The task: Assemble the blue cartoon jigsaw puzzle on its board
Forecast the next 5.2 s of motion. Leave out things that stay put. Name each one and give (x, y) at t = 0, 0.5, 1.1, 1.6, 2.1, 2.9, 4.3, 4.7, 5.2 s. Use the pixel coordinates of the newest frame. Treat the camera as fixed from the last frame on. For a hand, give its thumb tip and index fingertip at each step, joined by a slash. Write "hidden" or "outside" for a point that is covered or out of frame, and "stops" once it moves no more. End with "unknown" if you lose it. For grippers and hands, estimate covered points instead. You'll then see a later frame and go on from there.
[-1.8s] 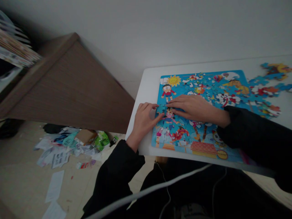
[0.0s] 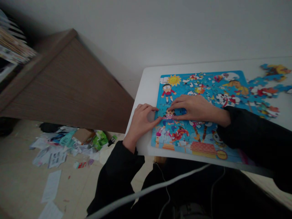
pale pink and blue jigsaw piece: hidden hidden (189, 108) (193, 119) (166, 127) hidden hidden hidden hidden
blue and white jigsaw piece: hidden hidden hidden hidden hidden (195, 117) (178, 137) (177, 136) (175, 133)
left hand: (162, 118)/(158, 112) (165, 122)/(165, 111) (167, 125)/(167, 113) (168, 126)/(169, 113) (161, 115)/(165, 109) (182, 147)/(181, 132) (171, 146)/(176, 137) (170, 143)/(173, 135) (169, 143)/(171, 134)
right hand: (172, 118)/(169, 112) (198, 112)/(190, 106) (192, 117)/(188, 111) (193, 123)/(191, 119) (169, 131)/(164, 123) (199, 124)/(197, 120) (183, 141)/(177, 133) (178, 142)/(177, 132) (181, 138)/(176, 128)

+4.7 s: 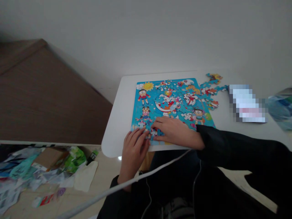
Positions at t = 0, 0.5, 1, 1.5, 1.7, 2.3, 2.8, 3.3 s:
red, white and blue jigsaw piece: hidden (158, 124) (173, 110) (177, 113) (175, 115) stops
blue patterned jigsaw piece: hidden hidden hidden hidden hidden (220, 87) (209, 86) (187, 113)
left hand: (147, 141)/(149, 133) (147, 140)/(147, 132) (148, 142)/(151, 134) (151, 145)/(157, 132) (150, 145)/(156, 132) (148, 146)/(151, 132) (154, 148)/(156, 134) (157, 148)/(158, 134)
right hand: (154, 138)/(153, 130) (155, 133)/(152, 126) (174, 116)/(172, 111) (179, 115)/(176, 112) (192, 99)/(189, 100) (226, 87)/(221, 87) (211, 89)/(208, 88) (188, 118)/(185, 112)

